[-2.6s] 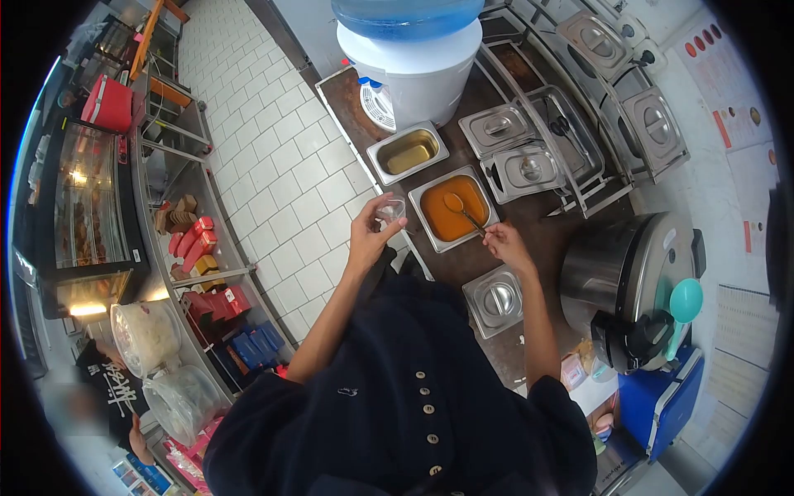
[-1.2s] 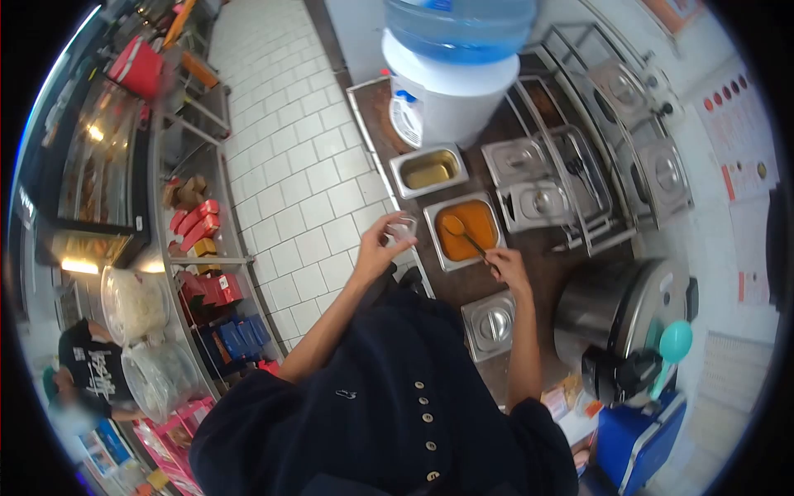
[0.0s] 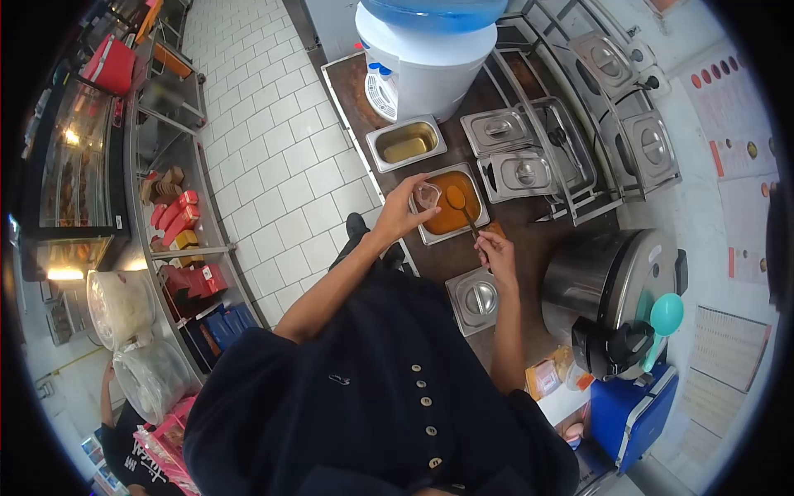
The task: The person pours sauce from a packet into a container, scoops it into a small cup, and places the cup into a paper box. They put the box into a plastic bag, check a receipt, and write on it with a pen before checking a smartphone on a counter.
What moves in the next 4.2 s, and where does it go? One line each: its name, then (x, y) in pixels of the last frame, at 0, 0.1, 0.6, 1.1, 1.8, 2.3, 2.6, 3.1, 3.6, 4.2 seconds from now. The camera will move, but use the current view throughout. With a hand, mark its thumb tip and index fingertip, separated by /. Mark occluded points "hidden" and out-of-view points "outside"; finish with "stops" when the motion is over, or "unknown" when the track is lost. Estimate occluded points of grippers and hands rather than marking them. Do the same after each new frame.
small clear plastic sauce pouch: (426, 197) (428, 198) (440, 197) (440, 196) (442, 195) (441, 193) (444, 194) (436, 190) (438, 183) (439, 193)
left hand: (438, 211)/(427, 175) (439, 210)/(430, 175) (452, 210)/(442, 166) (453, 210)/(441, 164) (453, 209)/(443, 161) (454, 209)/(445, 161) (456, 209)/(446, 162) (448, 203)/(437, 161) (439, 199)/(432, 166) (421, 196)/(423, 188)
right hand: (480, 238)/(477, 234) (484, 239)/(481, 234) (486, 237)/(483, 229) (486, 239)/(483, 231) (483, 237)/(482, 228) (484, 237)/(483, 228) (490, 234)/(488, 226) (479, 222)/(482, 218) (459, 193)/(460, 186) (452, 196)/(457, 176)

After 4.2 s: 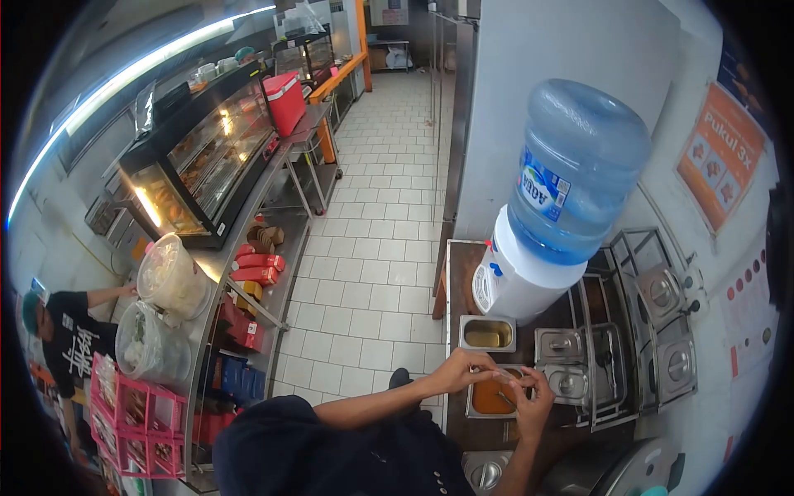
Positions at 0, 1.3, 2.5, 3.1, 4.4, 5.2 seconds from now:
small clear plastic sauce pouch: (506, 378) (499, 396) outside (511, 450) (343, 462) hidden
square steel pan lid: (486, 474) (486, 474) (489, 477) (494, 390) hidden hidden
left hand: (494, 375)/(497, 371) (486, 390)/(492, 386) (478, 470)/(489, 471) (480, 397)/(482, 392) outside outside
right hand: (513, 383)/(523, 370) (509, 390)/(511, 393) outside (519, 460)/(521, 464) (334, 455)/(333, 450) unknown

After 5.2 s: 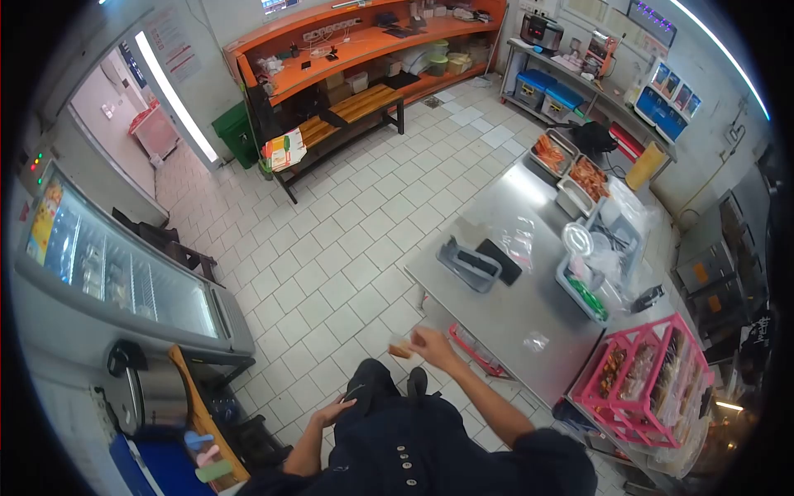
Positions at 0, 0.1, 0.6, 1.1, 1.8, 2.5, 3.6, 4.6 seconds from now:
small clear plastic sauce pouch: (401, 348) (376, 303) hidden hidden (486, 118) (531, 85) (643, 153) (695, 289)
left hand: (354, 399)/(349, 396) (345, 377)/(342, 377) (308, 279)/(308, 287) (352, 124)/(351, 129) (398, 115)/(395, 118) (525, 85)/(536, 90) (646, 154)/(644, 154) (697, 287)/(695, 288)
right hand: (405, 344)/(417, 342) (381, 298)/(393, 295) (401, 226)/(406, 232) (393, 254)/(401, 262) (488, 119)/(489, 121) (529, 84)/(532, 87) (597, 148)/(593, 152) (640, 206)/(637, 206)

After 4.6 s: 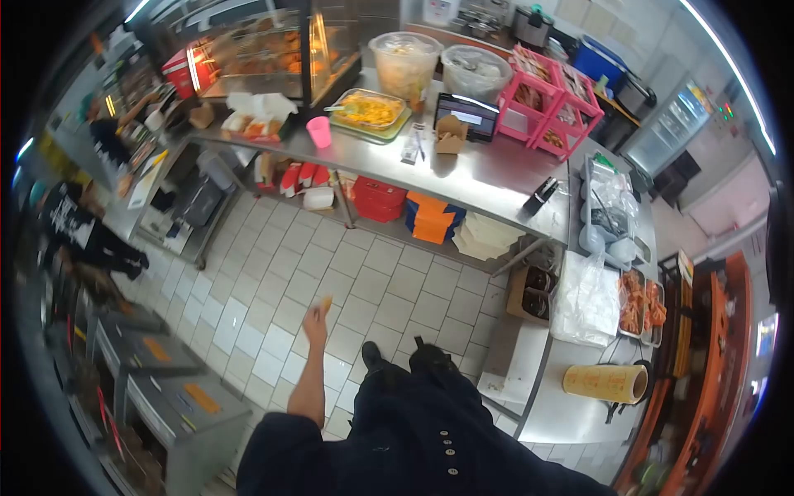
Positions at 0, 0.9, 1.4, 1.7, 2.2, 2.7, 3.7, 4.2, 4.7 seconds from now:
small clear plastic sauce pouch: (325, 304) (450, 122) (452, 126) (448, 121) (448, 121) hidden hidden hidden hidden
left hand: (322, 306)/(321, 308) (455, 117)/(454, 117) (457, 138)/(455, 134) (439, 133)/(435, 113) (444, 139)/(455, 108) (450, 134)/(452, 124) (444, 138)/(441, 137) (440, 140)/(440, 143) (442, 144)/(447, 132)
right hand: (492, 412)/(487, 416) (503, 199)/(498, 204) (476, 163)/(473, 169) (474, 135)/(477, 138) (464, 134)/(473, 132) (458, 131)/(461, 121) (448, 145)/(455, 141) (450, 149)/(449, 154) (450, 152)/(450, 154)

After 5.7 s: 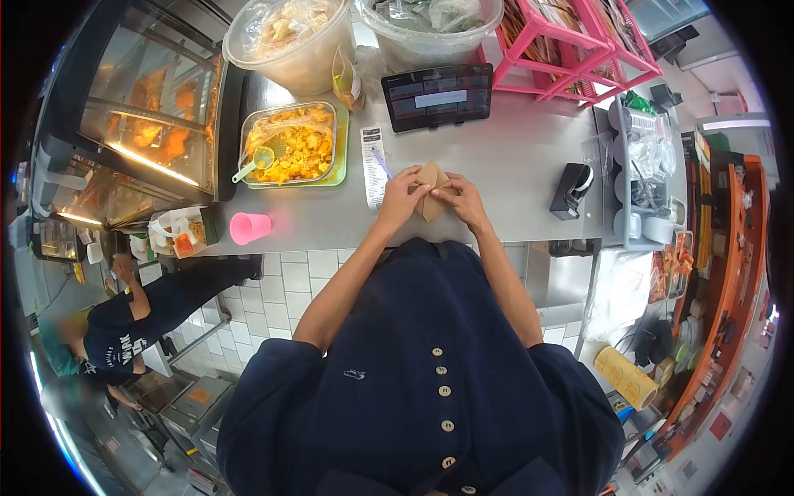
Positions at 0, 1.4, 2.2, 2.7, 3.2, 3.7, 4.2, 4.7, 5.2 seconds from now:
brown paper takeout box: (431, 192) (450, 183) (444, 175) stops
clear plastic carrier bag: hidden hidden (647, 304) (663, 328) (610, 296) (546, 267) (533, 247) (526, 223) (553, 266)
left hand: (428, 187)/(425, 184) (453, 205)/(457, 158) (501, 241)/(507, 215) (547, 374)/(599, 306) (457, 280)/(539, 223) (532, 251)/(526, 257) (495, 217)/(491, 216) (420, 188)/(415, 166) (508, 214)/(510, 191)
right hand: (434, 192)/(437, 191) (594, 296)/(590, 292) (648, 303)/(641, 306) (669, 257)/(658, 275) (649, 224)/(639, 241) (599, 233)/(617, 227) (555, 232)/(560, 231) (586, 214)/(587, 208) (575, 200)/(584, 210)

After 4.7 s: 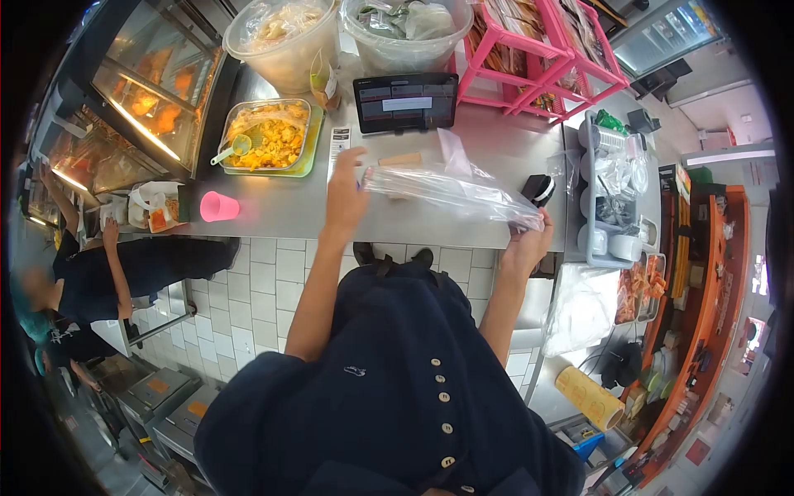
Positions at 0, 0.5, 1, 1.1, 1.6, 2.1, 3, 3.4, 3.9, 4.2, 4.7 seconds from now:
brown paper takeout box: (401, 170) (401, 170) (401, 170) (401, 170) (401, 170) (401, 170) (401, 170) (401, 170) (377, 171) (423, 154) (462, 197)
clear plastic carrier bag: (449, 190) (470, 224) (477, 227) (425, 266) (405, 259) (435, 215) (450, 206) (457, 202) (425, 192) (425, 192) (496, 180)
left hand: (368, 173)/(365, 152) (450, 202)/(452, 179) (413, 239)/(430, 214) (393, 244)/(405, 216) (358, 226)/(367, 226) (416, 193)/(417, 186) (442, 206)/(442, 198) (451, 201)/(448, 185) (388, 270)/(387, 257) (382, 251)/(383, 239) (444, 206)/(443, 196)
right hand: (536, 212)/(539, 207) (517, 188)/(527, 199) (510, 256)/(520, 249) (516, 273)/(527, 268) (517, 250)/(505, 250) (463, 205)/(477, 191) (476, 226)/(474, 186) (474, 214)/(466, 188) (374, 187)/(376, 138) (424, 176)/(422, 115) (464, 204)/(463, 168)

